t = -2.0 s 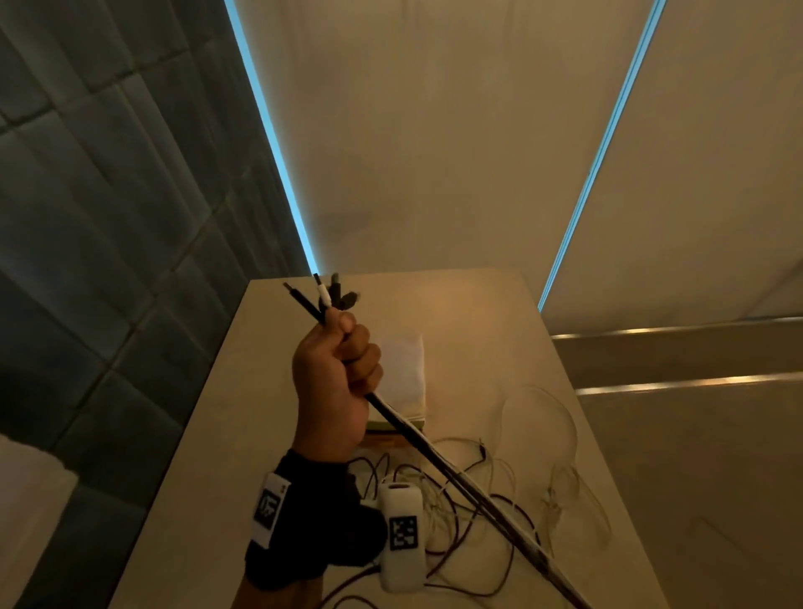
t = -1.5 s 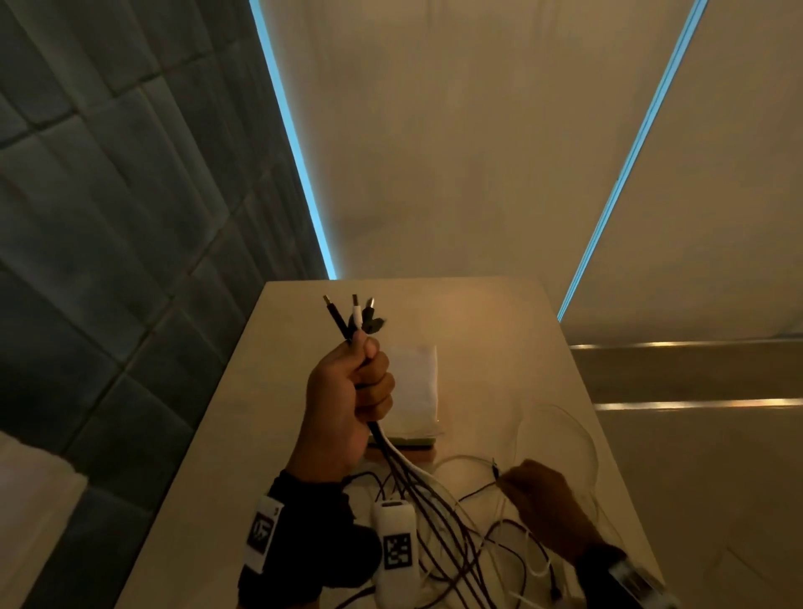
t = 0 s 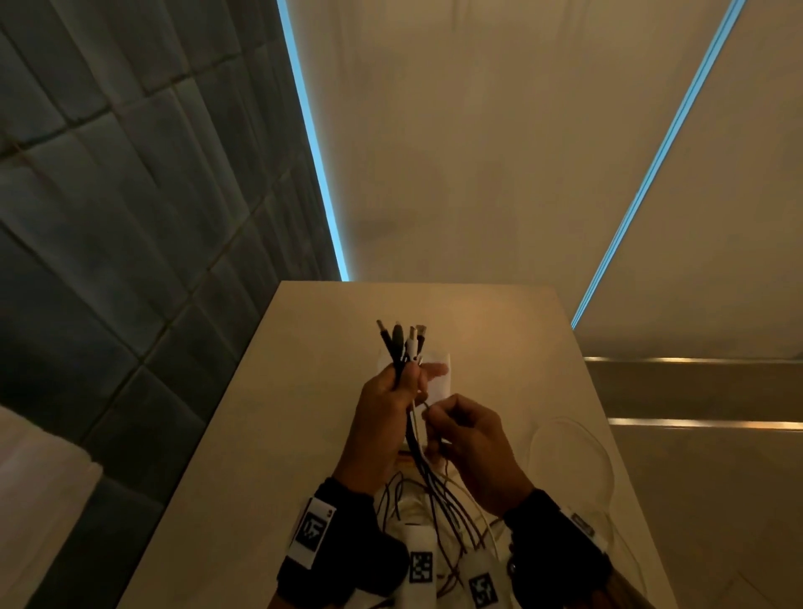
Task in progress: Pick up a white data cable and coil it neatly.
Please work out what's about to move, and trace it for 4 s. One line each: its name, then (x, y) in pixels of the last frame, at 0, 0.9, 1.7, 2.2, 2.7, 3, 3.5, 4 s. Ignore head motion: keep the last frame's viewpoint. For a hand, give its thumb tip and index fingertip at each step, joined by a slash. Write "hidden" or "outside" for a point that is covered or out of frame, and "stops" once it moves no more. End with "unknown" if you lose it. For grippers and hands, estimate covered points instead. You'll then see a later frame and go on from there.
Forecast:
bundle of black and white cables: (409, 427) (376, 430) (359, 429) (356, 435) (335, 441) (356, 440) (358, 437) (349, 437)
thin black data cable: (427, 407) (394, 442) (351, 430) (373, 450) (363, 467) (358, 381) (362, 456) (366, 456)
left hand: (411, 361)/(443, 376) (363, 354)/(372, 370) (351, 361)/(369, 384) (339, 352)/(347, 378) (311, 354)/(322, 375) (343, 371)/(352, 388) (336, 359)/(346, 379) (330, 358)/(336, 380)
right hand: (430, 410)/(426, 423) (413, 446)/(426, 471) (383, 411)/(384, 423) (414, 454)/(420, 474) (437, 471)/(429, 486) (403, 386)/(405, 397) (401, 458)/(400, 470) (429, 474)/(428, 490)

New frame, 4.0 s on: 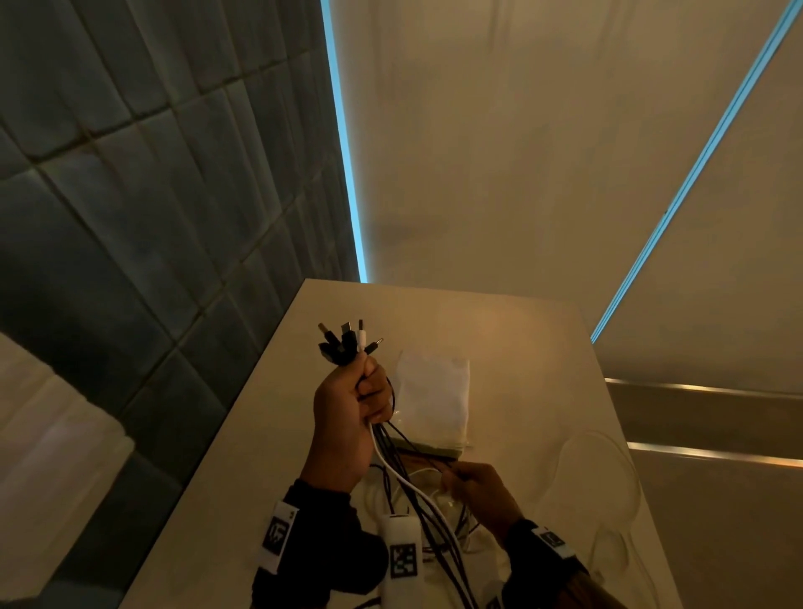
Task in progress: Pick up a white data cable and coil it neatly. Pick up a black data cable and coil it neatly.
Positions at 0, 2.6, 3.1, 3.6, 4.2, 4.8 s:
bundle of black and white cables: (376, 429) (503, 446) hidden hidden (422, 456) (451, 491)
black data cable: hidden (510, 507) (510, 507) (510, 507) (501, 475) (511, 458)
left hand: (362, 352)/(368, 374) (494, 338)/(497, 370) unknown
right hand: (444, 477)/(443, 492) (546, 488)/(538, 525) unknown

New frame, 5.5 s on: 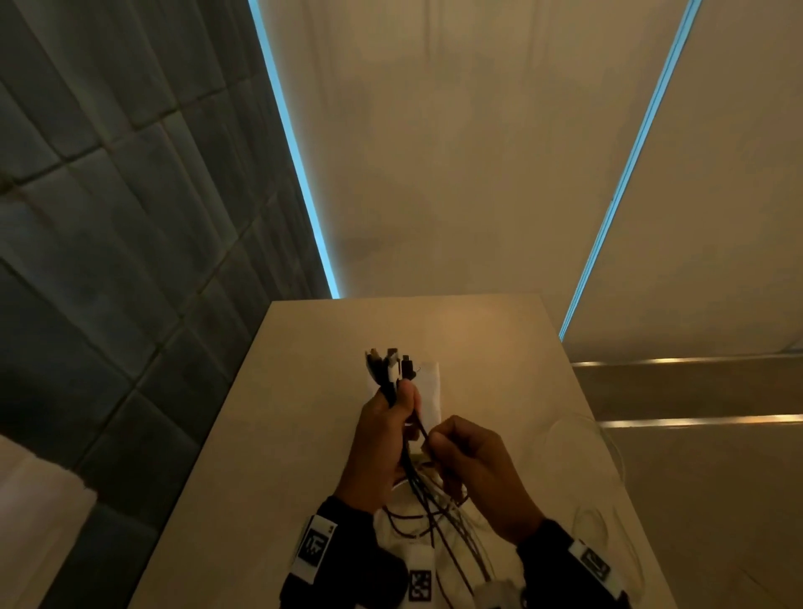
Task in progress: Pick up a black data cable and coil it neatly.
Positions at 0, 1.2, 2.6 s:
bundle of black and white cables: (406, 458) (350, 453) (335, 446)
black data cable: (423, 429) (363, 437) (356, 425)
left hand: (404, 377)/(419, 405) (317, 365)/(330, 384) (305, 366)/(317, 383)
right hand: (432, 436)/(432, 457) (372, 444)/(386, 466) (368, 443)/(373, 472)

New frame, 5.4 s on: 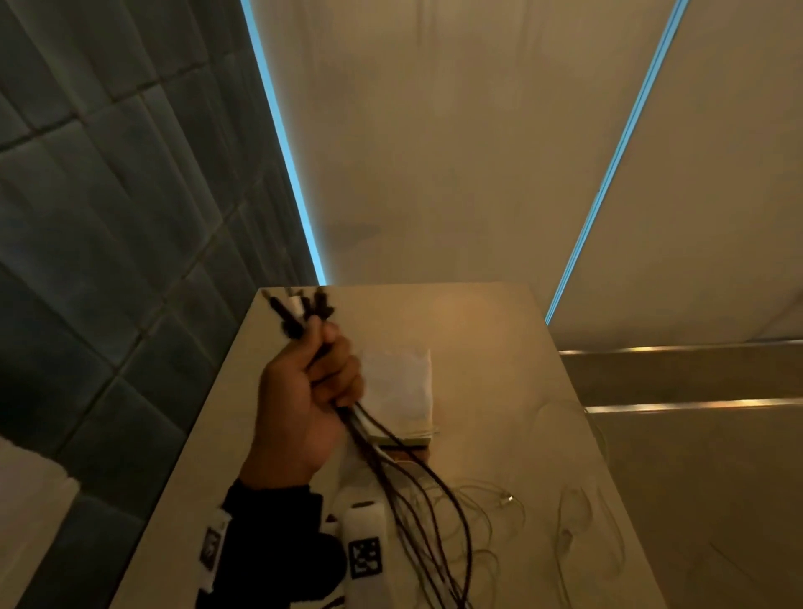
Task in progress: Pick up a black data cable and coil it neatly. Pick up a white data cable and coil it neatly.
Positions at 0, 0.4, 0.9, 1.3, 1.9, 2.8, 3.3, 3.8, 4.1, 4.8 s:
bundle of black and white cables: (346, 412) (456, 428) (284, 362) (318, 398) (343, 422) (375, 420) (291, 419) (320, 433) (330, 421) (288, 435)
white data cable: (474, 515) (474, 515) (474, 515) (474, 515) (473, 511) (404, 410) (367, 457) (366, 377) (351, 386) (338, 471)
left hand: (319, 320)/(333, 337) (448, 313)/(451, 349) (243, 268)/(244, 292) (287, 295)/(297, 318) (334, 331)/(342, 356) (362, 327)/(385, 363) (261, 314)/(281, 344) (316, 342)/(332, 370) (295, 328)/(313, 351) (253, 335)/(268, 361)

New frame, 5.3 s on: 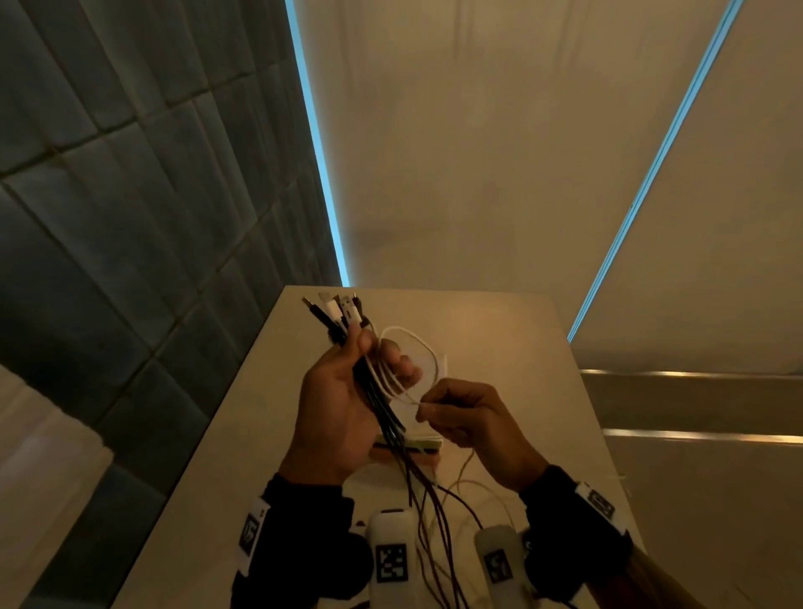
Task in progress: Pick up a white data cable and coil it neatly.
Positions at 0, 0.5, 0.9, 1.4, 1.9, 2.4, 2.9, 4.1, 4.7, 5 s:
bundle of black and white cables: (380, 407) (335, 402) (312, 411) (340, 404) (306, 407) (327, 414) (324, 401) (343, 405) (313, 404) (314, 411)
white data cable: (409, 362) (360, 353) (330, 374) (358, 358) (336, 368) (363, 353) (352, 360) (359, 362) (344, 367) (340, 375)
left hand: (359, 329)/(377, 343) (294, 316)/(305, 339) (285, 329)/(296, 348) (308, 323)/(319, 340) (285, 326)/(292, 347) (315, 344)/(328, 360) (303, 324)/(309, 345) (319, 325)/(331, 343) (296, 329)/(304, 352) (301, 338)/(312, 357)
right hand: (423, 407)/(422, 419) (428, 466)/(432, 486) (411, 404)/(414, 415) (392, 425)/(394, 431) (413, 468)/(417, 488) (399, 364)/(397, 374) (394, 443)/(399, 456) (376, 407)/(375, 411) (414, 465)/(413, 481) (421, 426)/(421, 435)

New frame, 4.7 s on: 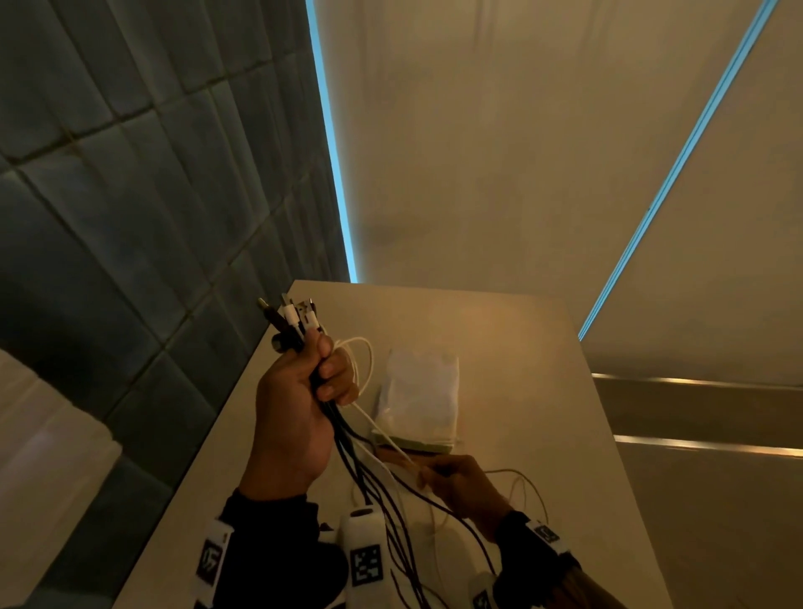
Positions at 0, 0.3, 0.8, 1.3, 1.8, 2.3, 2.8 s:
bundle of black and white cables: (330, 409) (331, 416) (370, 408) (348, 407) (360, 420) (379, 411) (337, 403)
white data cable: (359, 369) (355, 378) (395, 353) (379, 358) (406, 385) (419, 367) (366, 356)
left hand: (314, 330)/(323, 355) (319, 339)/(330, 360) (345, 324)/(360, 348) (329, 323)/(339, 348) (345, 337)/(362, 354) (361, 327)/(373, 353) (313, 325)/(323, 344)
right hand: (426, 470)/(425, 487) (435, 431)/(434, 440) (412, 408)/(406, 413) (423, 473)/(425, 492) (434, 368)/(431, 379) (414, 393)/(430, 418) (438, 468)/(440, 488)

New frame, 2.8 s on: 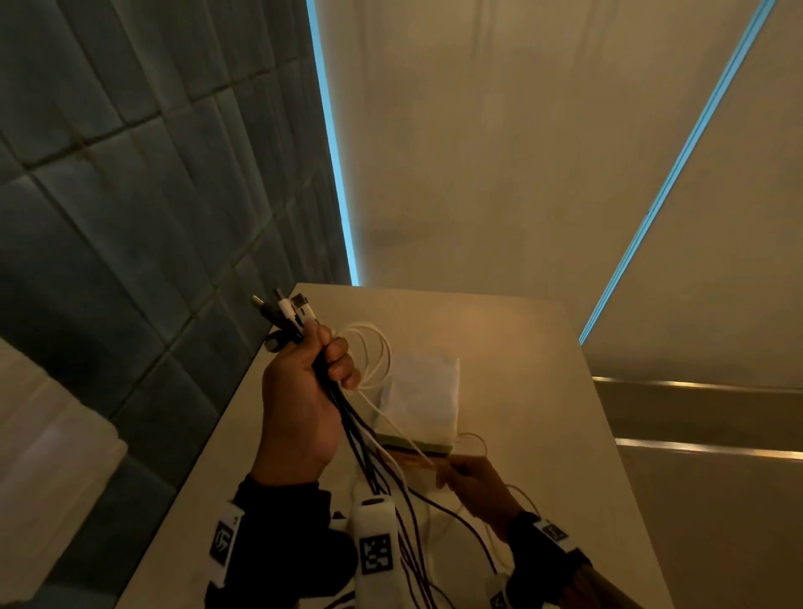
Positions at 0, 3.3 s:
bundle of black and white cables: (339, 399) (397, 406)
white data cable: (368, 355) (425, 404)
left hand: (316, 324)/(325, 342) (385, 323)/(392, 344)
right hand: (438, 466)/(441, 486) (619, 467)/(605, 463)

